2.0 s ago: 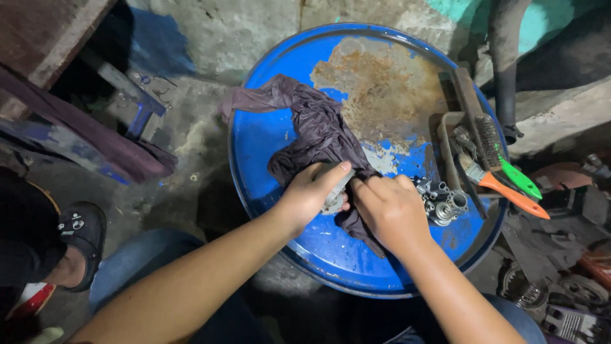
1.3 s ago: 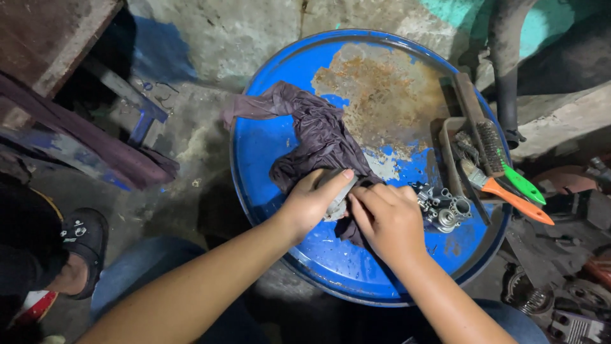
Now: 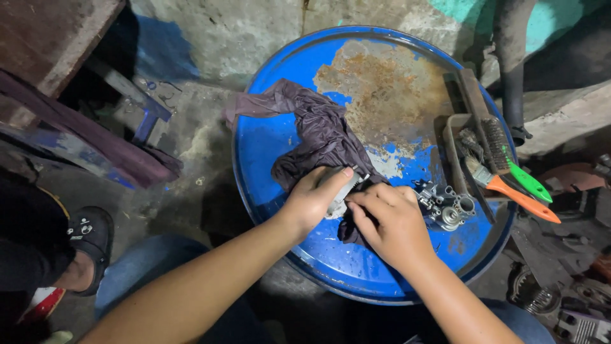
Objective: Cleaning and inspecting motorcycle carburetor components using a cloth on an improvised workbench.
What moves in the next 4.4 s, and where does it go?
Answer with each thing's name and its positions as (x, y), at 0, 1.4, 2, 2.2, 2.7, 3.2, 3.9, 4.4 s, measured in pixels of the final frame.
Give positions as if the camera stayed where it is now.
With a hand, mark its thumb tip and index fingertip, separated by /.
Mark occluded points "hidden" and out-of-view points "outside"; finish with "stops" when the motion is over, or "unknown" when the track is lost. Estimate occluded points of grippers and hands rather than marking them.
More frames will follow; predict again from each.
silver carburetor float bowl: (340, 192) (340, 193) (344, 197) (343, 199) (344, 204) (348, 204) (352, 217) (350, 215)
left hand: (353, 171)/(348, 180) (355, 171)/(358, 190) (355, 175)/(355, 190) (361, 184)/(357, 191) (353, 197)/(351, 184) (361, 208)/(357, 183) (367, 230)/(365, 199) (363, 224)/(359, 197)
right hand: (351, 204)/(351, 202) (385, 189)/(382, 189) (366, 197)/(369, 180) (368, 195)/(367, 186) (377, 198)/(370, 195) (414, 177)/(410, 167) (381, 202)/(367, 188) (375, 202)/(373, 191)

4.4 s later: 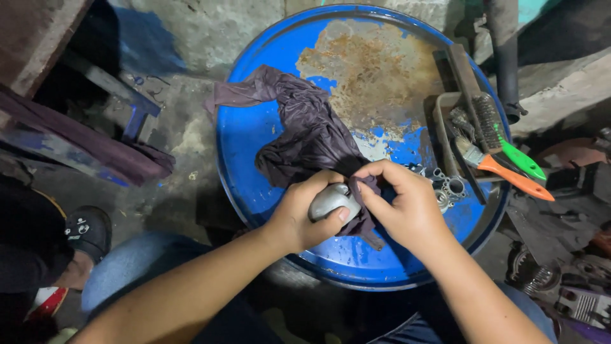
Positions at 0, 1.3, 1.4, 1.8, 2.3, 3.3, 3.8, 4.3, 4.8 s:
left hand: (347, 211)/(344, 184) (342, 202)/(343, 180) (345, 207)/(344, 180) (343, 198)/(344, 178) (344, 206)/(346, 186) (348, 215)/(347, 189) (349, 218)/(349, 191) (353, 223)/(355, 192) (352, 225)/(354, 193)
right hand: (359, 188)/(356, 177) (364, 193)/(353, 179) (364, 193)/(354, 178) (366, 190)/(354, 176) (366, 197)/(352, 181) (367, 196)/(357, 181) (368, 194)/(363, 184) (371, 194)/(363, 184) (373, 197)/(367, 186)

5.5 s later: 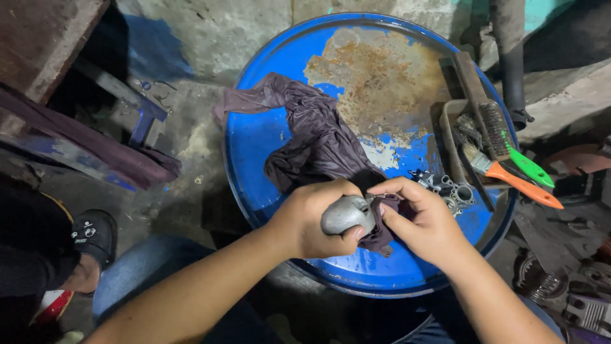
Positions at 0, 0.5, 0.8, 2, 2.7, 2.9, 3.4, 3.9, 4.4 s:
silver carburetor float bowl: (347, 216) (347, 215) (349, 220) (344, 236) (350, 232) (348, 227) (350, 215) (353, 204) (351, 211)
left hand: (362, 230)/(362, 200) (359, 231)/(362, 198) (362, 235)/(364, 199) (349, 251)/(342, 226) (351, 246)/(349, 225) (355, 242)/(347, 220) (356, 230)/(353, 201) (359, 238)/(358, 164) (354, 233)/(361, 182)
right hand: (383, 208)/(373, 192) (380, 206)/(374, 197) (384, 203)/(376, 195) (362, 242)/(364, 223) (375, 239)/(356, 210) (373, 233)/(359, 201) (373, 225)/(361, 193) (386, 210)/(382, 185) (378, 235)/(370, 198)

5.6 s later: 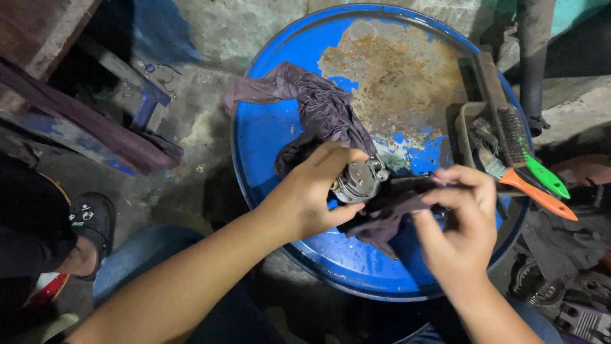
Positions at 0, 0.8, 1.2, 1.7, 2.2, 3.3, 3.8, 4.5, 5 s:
silver carburetor float bowl: (357, 181) (355, 196) (350, 201) (352, 205) (354, 207) (362, 215) (355, 211) stops
left hand: (364, 200)/(367, 153) (352, 217)/(374, 163) (352, 220)/(373, 169) (353, 226)/(375, 173) (352, 227)/(373, 171) (358, 232)/(378, 181) (358, 227)/(370, 172) stops
right hand: (414, 200)/(426, 200) (422, 201)/(426, 193) (379, 232)/(373, 215) (376, 223)/(380, 197) (376, 222)/(370, 192) (393, 231)/(396, 223) (378, 223)/(386, 215) (376, 226)/(383, 217) (377, 226)/(378, 216)

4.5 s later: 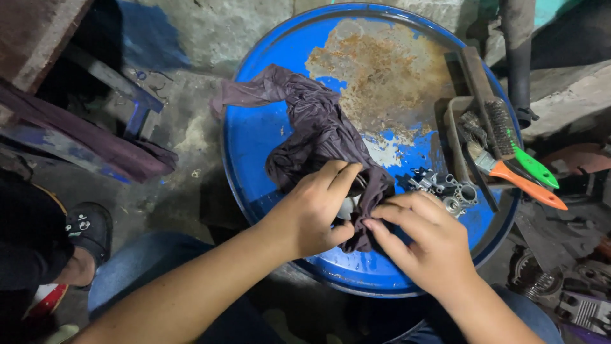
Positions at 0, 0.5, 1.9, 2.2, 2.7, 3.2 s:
left hand: (351, 220)/(360, 167) (348, 223)/(359, 170) (351, 233)/(360, 170) (357, 225)/(357, 168) (369, 211)/(362, 187) (361, 217)/(362, 188)
right hand: (367, 225)/(373, 215) (367, 224)/(368, 214) (359, 228)/(366, 214) (359, 212)/(368, 197) (351, 205)/(361, 196) (347, 197)/(359, 201)

